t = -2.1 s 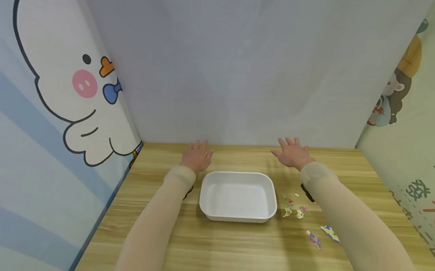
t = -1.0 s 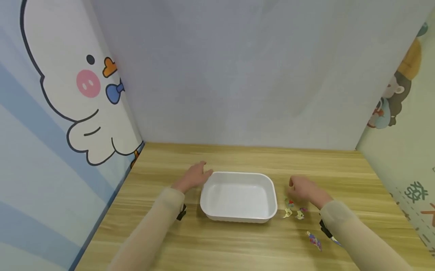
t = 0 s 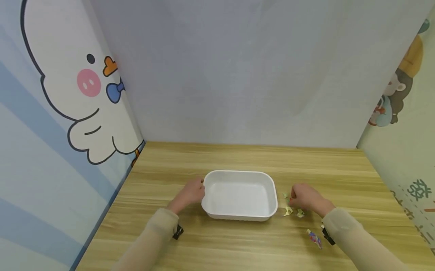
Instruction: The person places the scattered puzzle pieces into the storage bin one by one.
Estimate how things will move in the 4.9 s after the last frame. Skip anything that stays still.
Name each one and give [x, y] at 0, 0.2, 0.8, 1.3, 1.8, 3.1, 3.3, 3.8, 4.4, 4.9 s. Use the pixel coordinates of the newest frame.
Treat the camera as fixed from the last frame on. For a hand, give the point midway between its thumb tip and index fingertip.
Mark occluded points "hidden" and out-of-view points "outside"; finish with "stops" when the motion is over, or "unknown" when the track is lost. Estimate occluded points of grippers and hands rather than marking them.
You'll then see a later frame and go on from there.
red and teal puzzle piece: hidden hidden [290, 199] [290, 198] [288, 189] [246, 176] [240, 178] [228, 181] [219, 187] [217, 189]
right hand: [285, 198] [285, 198] [283, 197] [283, 193] [282, 184] [242, 174] [237, 175] [225, 178] [218, 184] [215, 185]

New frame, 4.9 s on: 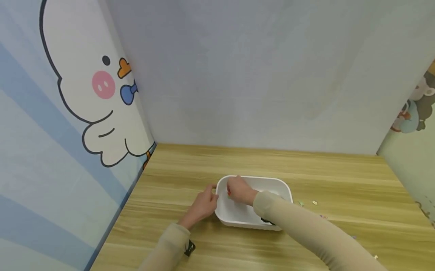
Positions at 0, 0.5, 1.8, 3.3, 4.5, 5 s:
right hand: [228, 190] [227, 189] [265, 170] [309, 200] [305, 200] [304, 196]

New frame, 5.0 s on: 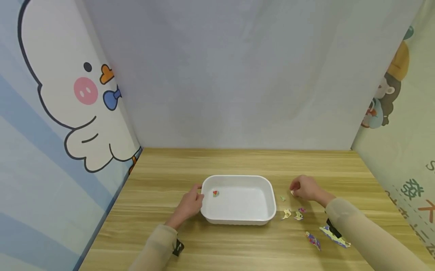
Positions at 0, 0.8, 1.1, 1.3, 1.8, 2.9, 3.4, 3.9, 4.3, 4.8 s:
tiny pale yellow puzzle piece: [292, 192] [290, 190] [287, 188] [285, 186] [277, 183] [258, 181] [247, 183] [240, 188] [232, 191] [228, 192]
right hand: [286, 189] [283, 187] [281, 186] [278, 183] [272, 179] [254, 178] [245, 180] [237, 185] [230, 187] [225, 188]

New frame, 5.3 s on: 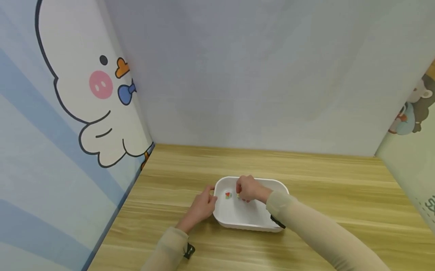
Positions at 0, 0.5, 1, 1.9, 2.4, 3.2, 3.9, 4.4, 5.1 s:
right hand: [236, 191] [234, 192] [234, 192] [232, 193] [237, 185] [266, 179] [290, 192] [293, 203] [293, 205]

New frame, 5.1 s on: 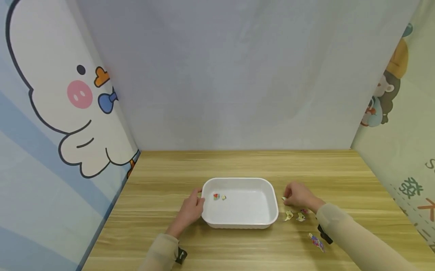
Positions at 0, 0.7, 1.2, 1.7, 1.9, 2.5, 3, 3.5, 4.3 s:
small green puzzle piece: [284, 199] [282, 197] [283, 188] [277, 183] [275, 180] [264, 176] [248, 183] [240, 189] [233, 194]
right hand: [278, 197] [277, 194] [277, 184] [271, 178] [269, 176] [258, 172] [244, 179] [237, 184] [229, 189]

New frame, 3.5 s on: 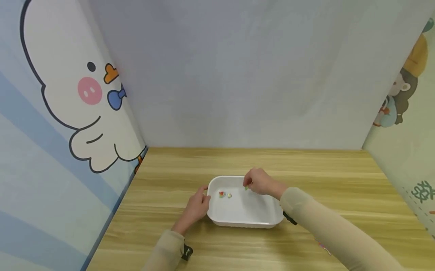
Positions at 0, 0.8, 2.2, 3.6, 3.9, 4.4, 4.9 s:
small green puzzle piece: [246, 187] [239, 192] [234, 194] stops
right hand: [243, 183] [235, 187] [232, 189] [237, 185] [243, 177] [267, 167] [283, 175]

